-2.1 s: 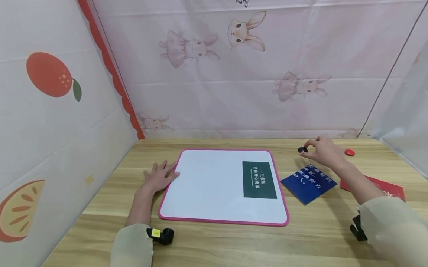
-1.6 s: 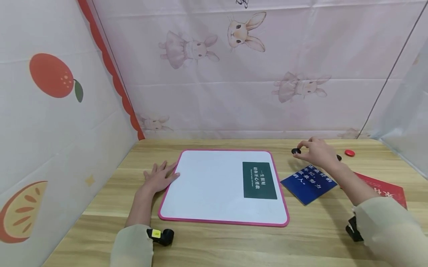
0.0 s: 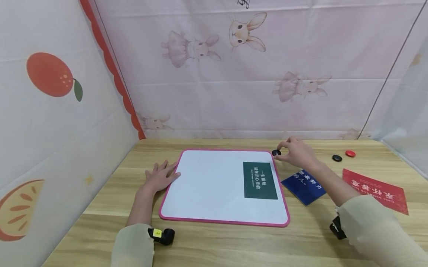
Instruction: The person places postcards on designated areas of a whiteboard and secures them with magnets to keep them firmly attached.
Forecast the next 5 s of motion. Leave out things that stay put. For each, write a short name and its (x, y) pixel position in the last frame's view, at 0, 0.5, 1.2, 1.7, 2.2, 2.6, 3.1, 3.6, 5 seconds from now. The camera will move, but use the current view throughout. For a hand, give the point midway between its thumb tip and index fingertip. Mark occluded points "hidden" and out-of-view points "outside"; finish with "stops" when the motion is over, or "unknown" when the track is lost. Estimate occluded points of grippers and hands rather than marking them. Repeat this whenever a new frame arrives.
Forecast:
black round magnet: (276, 153) (272, 154) (265, 154) (262, 154) (258, 158) (257, 160) stops
right hand: (274, 154) (270, 156) (262, 156) (259, 156) (256, 159) (254, 160) (253, 163) (253, 162) (302, 180)

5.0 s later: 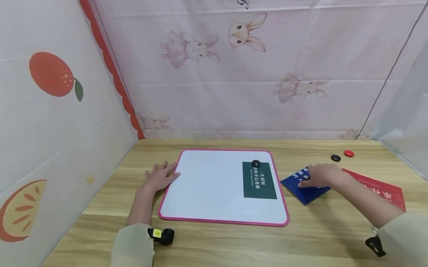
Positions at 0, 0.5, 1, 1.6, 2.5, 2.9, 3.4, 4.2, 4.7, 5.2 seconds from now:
blue postcard with white text: (306, 185) (304, 184) (307, 179) (307, 180) (310, 178) (310, 177) (309, 174) (306, 170) (295, 168) (285, 169)
right hand: (302, 182) (298, 183) (303, 176) (307, 178) (309, 176) (312, 175) unknown

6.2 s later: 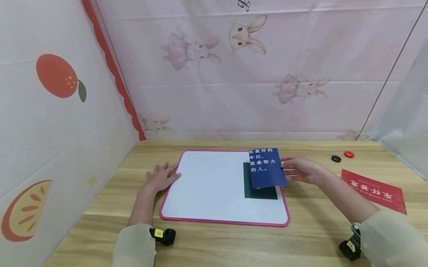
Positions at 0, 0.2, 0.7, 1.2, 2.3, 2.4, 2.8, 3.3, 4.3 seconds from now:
blue postcard with white text: (267, 168) (264, 168) (257, 169) (252, 171) (237, 171) (236, 171) (232, 170) (229, 173) (226, 177)
right hand: (277, 162) (274, 162) (268, 163) (262, 164) (247, 165) (246, 164) (242, 164) (237, 167) (236, 172)

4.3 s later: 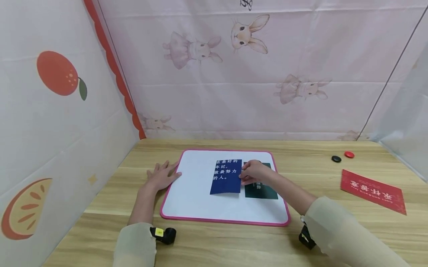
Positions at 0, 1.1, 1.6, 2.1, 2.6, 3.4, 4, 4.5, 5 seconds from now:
right hand: (237, 172) (235, 174) (235, 174) (235, 173) (238, 169) (277, 151) (308, 147) (322, 151) (336, 158)

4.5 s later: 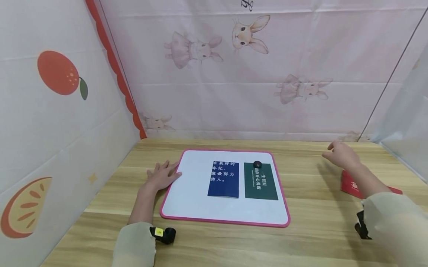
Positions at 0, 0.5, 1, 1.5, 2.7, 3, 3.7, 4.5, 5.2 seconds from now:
black round magnet: (336, 159) (336, 159) (337, 160) (334, 159) (326, 159) (323, 158) (316, 157) (305, 155) (296, 154)
right hand: (322, 151) (336, 159) (334, 161) (333, 161) (321, 161) (318, 160) (311, 159) (301, 156) (292, 156)

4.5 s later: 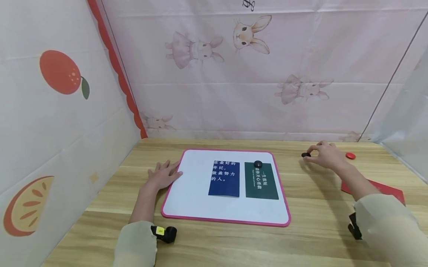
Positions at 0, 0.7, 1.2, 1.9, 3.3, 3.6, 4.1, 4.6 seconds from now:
black round magnet: (306, 155) (297, 154) (289, 153) (279, 153) (262, 153) (259, 153) (253, 153) (247, 153)
right hand: (301, 156) (293, 156) (286, 155) (277, 155) (259, 155) (256, 155) (250, 154) (244, 154)

